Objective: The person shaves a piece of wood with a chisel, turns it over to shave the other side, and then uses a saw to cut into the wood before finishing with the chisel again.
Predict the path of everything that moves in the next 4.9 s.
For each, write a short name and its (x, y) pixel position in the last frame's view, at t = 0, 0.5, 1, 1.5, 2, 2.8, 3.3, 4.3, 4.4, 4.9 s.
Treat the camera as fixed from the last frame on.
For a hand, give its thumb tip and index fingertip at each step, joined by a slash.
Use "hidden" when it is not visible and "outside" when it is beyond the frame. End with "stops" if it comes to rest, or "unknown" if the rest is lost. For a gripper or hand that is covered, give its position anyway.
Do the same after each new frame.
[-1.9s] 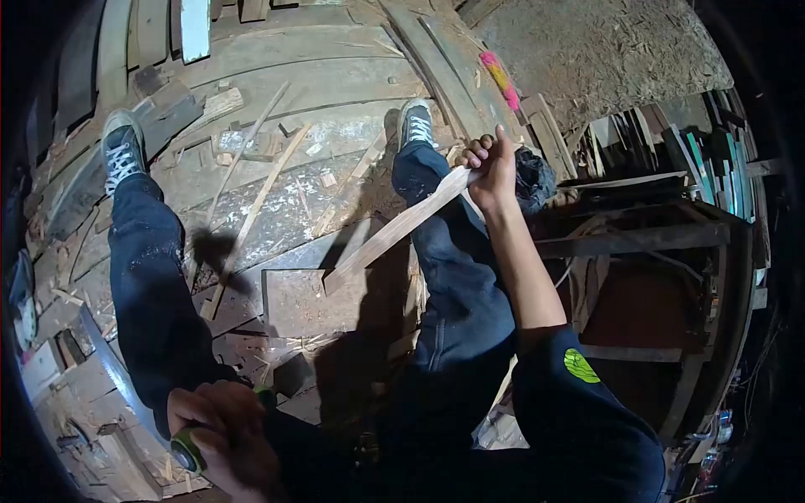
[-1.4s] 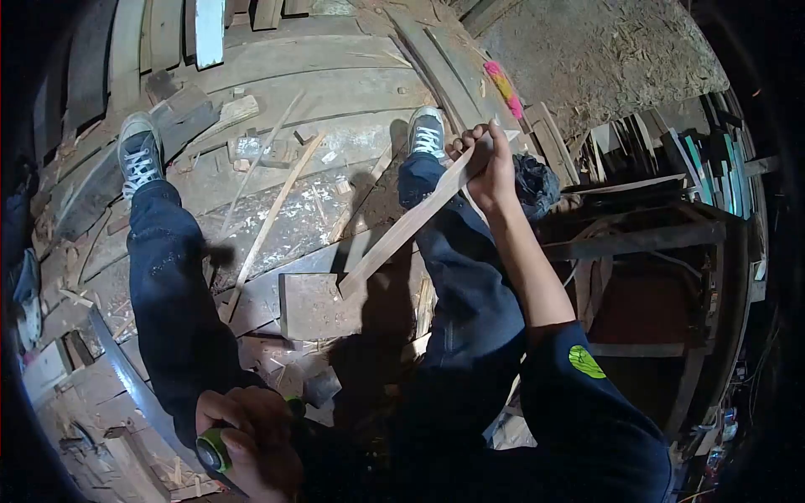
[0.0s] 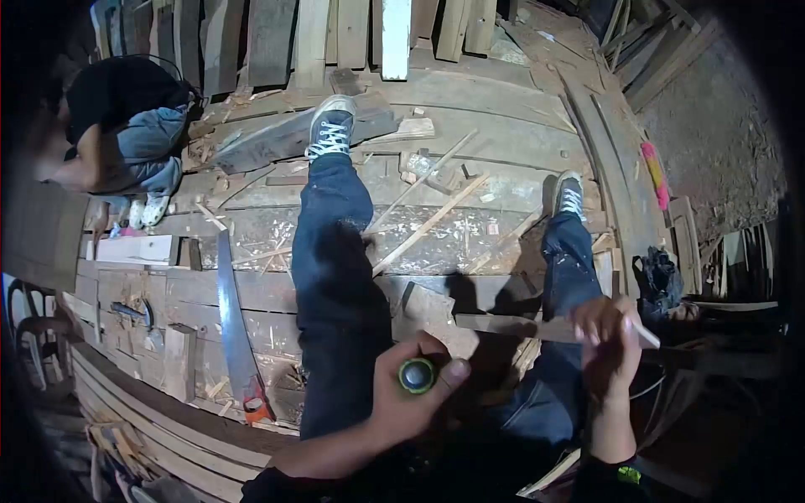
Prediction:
light wooden slat with carved notch: (553, 329) (552, 346) (506, 358) (510, 368) (506, 369) (502, 366) (507, 370) (506, 410) (507, 409) (502, 419)
green-handled chisel: (418, 376) (484, 442) (400, 444) (472, 411) (486, 422) (476, 425) (424, 378) (439, 491) (439, 491) outside
left hand: (460, 360)/(441, 363) (525, 445)/(496, 432) (433, 464)/(420, 445) (470, 499)/(463, 477) outside/(474, 499) outside/(463, 502) (391, 459)/(379, 434) outside outside outside
right hand: (628, 318)/(609, 331) (635, 391)/(605, 392) (540, 422)/(524, 415) (514, 425)/(503, 426) (501, 423)/(498, 427) (517, 424)/(503, 429) (521, 458)/(519, 447) (503, 487)/(512, 484) (506, 489)/(514, 485) (486, 497)/(503, 489)

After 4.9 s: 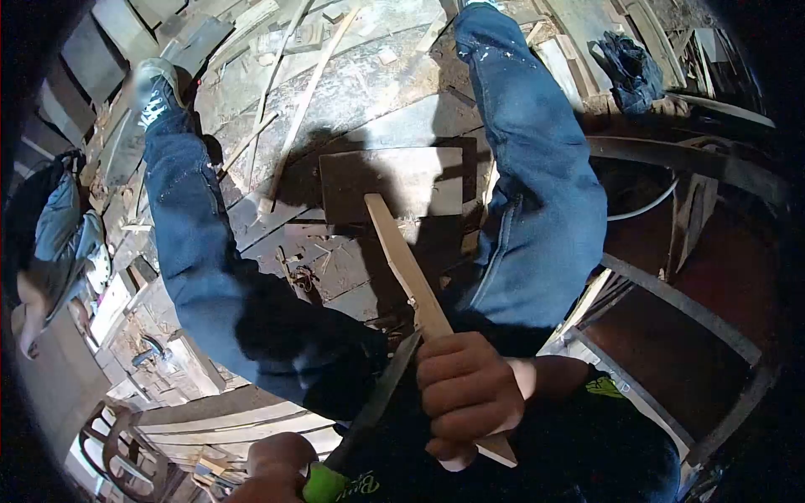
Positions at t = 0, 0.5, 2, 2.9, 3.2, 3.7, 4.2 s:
green-handled chisel: (327, 480) (333, 479) (290, 485) (336, 449) (338, 446) (334, 447) (299, 472)
right hand: (423, 443)/(460, 416) (407, 449)/(449, 420) (398, 450)/(440, 427) (401, 450)/(441, 427) (410, 444)/(445, 422) stops

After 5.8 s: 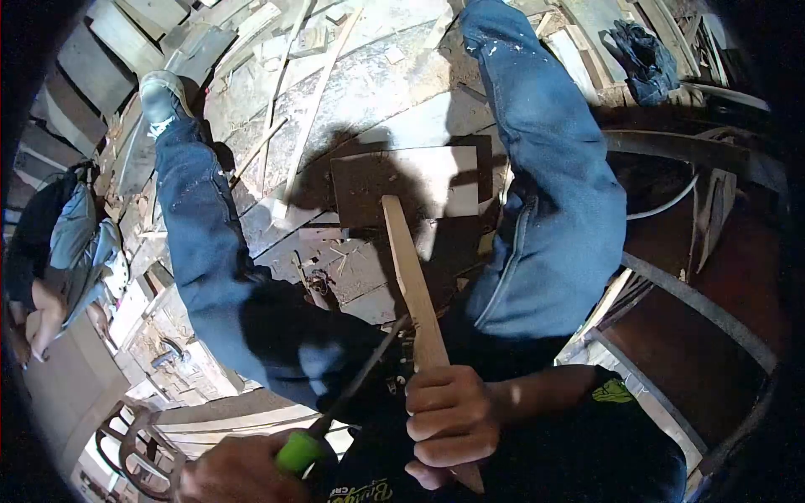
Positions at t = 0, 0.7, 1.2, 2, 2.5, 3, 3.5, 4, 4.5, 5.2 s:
light wooden slat with carved notch: (424, 322) (435, 317) (432, 321) (433, 318) (428, 323) (424, 322) (423, 320) (429, 325) (369, 234) (192, 105)
green-handled chisel: (301, 450) (354, 455) (349, 457) (357, 458) (350, 458) (368, 463) (321, 450) (349, 455) (166, 372) (230, 254)
left hand: outside outside outside outside outside outside outside outside (174, 354)/(196, 333) (265, 243)/(261, 231)
right hand: (404, 461)/(445, 443) (421, 453)/(452, 437) (415, 456)/(448, 437) (415, 458)/(448, 439) (405, 458)/(442, 441) (399, 456)/(438, 440) (403, 455)/(438, 439) (403, 455)/(444, 440) (377, 476)/(418, 453) (281, 272)/(185, 179)

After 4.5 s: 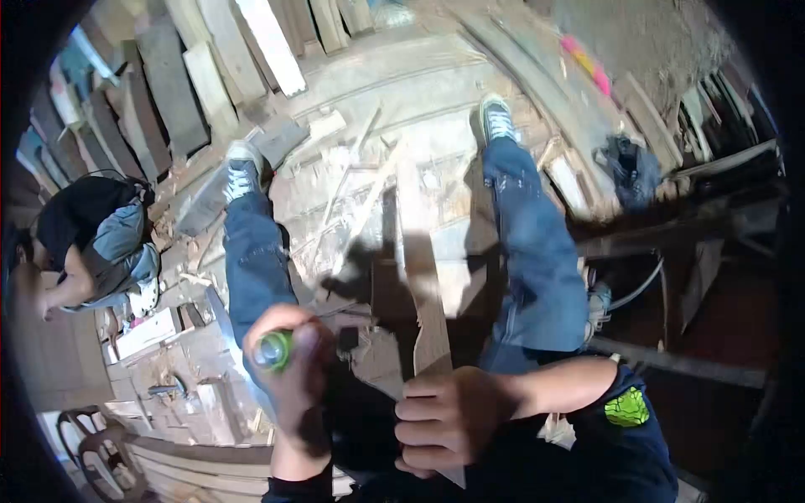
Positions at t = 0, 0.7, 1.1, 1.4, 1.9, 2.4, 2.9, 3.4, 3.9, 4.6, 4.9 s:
light wooden slat with carved notch: (425, 296) (324, 199) (414, 208) (458, 163) (404, 207) (408, 263) (452, 341) (445, 351) (443, 349) (440, 355) (438, 360)
green-handled chisel: (279, 348) (322, 300) (382, 312) (299, 288) (285, 297) (270, 307) (338, 328) (379, 351) (396, 341) (364, 369) (356, 375)
left hand: (302, 333)/(308, 332) (356, 296)/(351, 290) (410, 314)/(405, 304) (327, 261)/(324, 252) (305, 266)/(309, 262) (279, 279)/(295, 290) (315, 382)/(316, 367) (386, 421)/(364, 410) (407, 412)/(383, 410) (378, 440)/(357, 427) (364, 452)/(346, 437)
right hand: (405, 457)/(438, 437) (397, 294)/(365, 243) (433, 84)/(385, 108) (506, 84)/(473, 97) (410, 163)/(389, 171) (480, 229)/(469, 250) (525, 420)/(517, 405) (482, 448)/(502, 425) (481, 446)/(503, 425) (477, 455)/(498, 431) (462, 465)/(484, 440)

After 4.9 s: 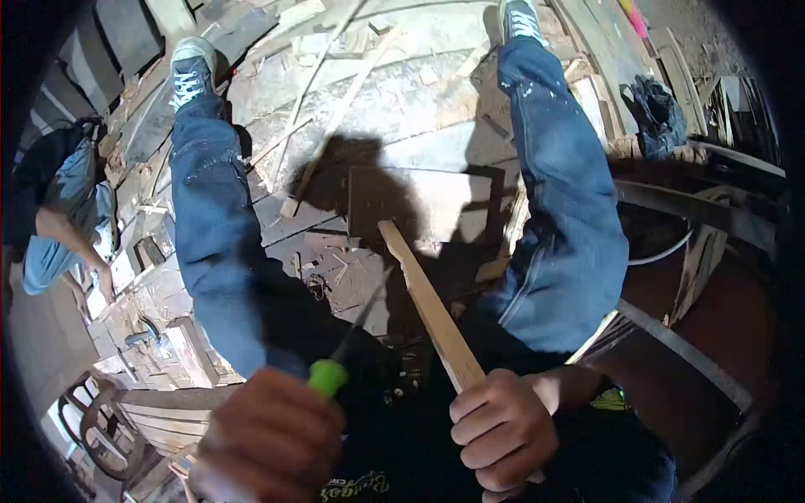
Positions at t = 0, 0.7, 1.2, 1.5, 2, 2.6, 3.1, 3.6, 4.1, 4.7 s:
green-handled chisel: (327, 376) (367, 338) (334, 361) (364, 336) (337, 368) (372, 340) (337, 372) (387, 342) (355, 350) (384, 332)
left hand: (350, 501)/(321, 476) (379, 460)/(344, 441) (358, 471)/(325, 457) (385, 454)/(355, 443) (347, 482)/(320, 466) (393, 457)/(360, 447) (359, 471)/(333, 458) (409, 434)/(384, 431) (363, 465)/(333, 448) (403, 432)/(371, 422)
right hand: (478, 498)/(503, 456) (482, 497)/(503, 459) (476, 492)/(508, 455) (480, 495)/(508, 456) (480, 485)/(508, 453) (479, 494)/(507, 454) (459, 496)/(468, 466) (453, 493)/(463, 468) (468, 492)/(501, 456) (466, 496)/(480, 467)

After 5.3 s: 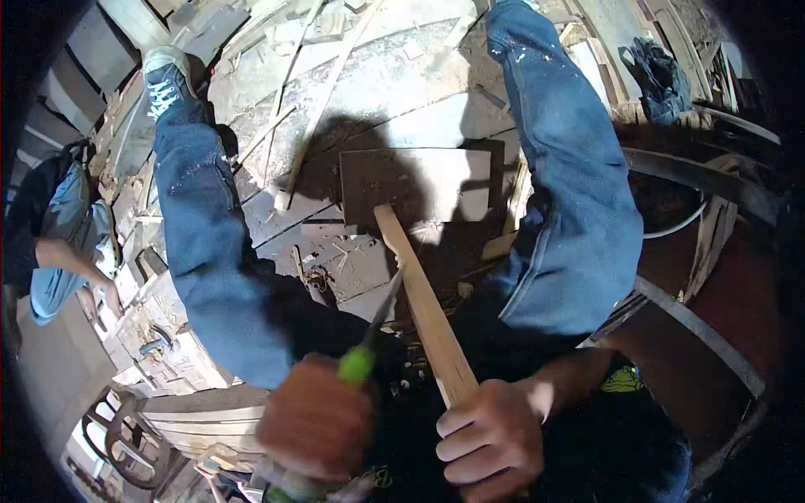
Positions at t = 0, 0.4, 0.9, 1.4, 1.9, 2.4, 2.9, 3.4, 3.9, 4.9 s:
green-handled chisel: (356, 365) (379, 352) (353, 355) (363, 378) (370, 338) (330, 373) (380, 336) (377, 335) (362, 344) (356, 336)
left hand: (338, 498)/(334, 482) (387, 474)/(357, 465) (378, 460)/(350, 451) (373, 485)/(350, 475) (412, 448)/(381, 433) (360, 477)/(331, 462) (412, 433)/(384, 423) (418, 432)/(389, 420) (372, 438)/(349, 423) (303, 408)/(306, 395)
right hand: (468, 496)/(477, 470) (467, 498)/(477, 471) (464, 501)/(473, 474) (463, 500)/(472, 474) (465, 498)/(474, 469) outside/(478, 471) (455, 497)/(464, 468) (468, 502)/(478, 475) (459, 498)/(465, 474) (453, 501)/(462, 479)

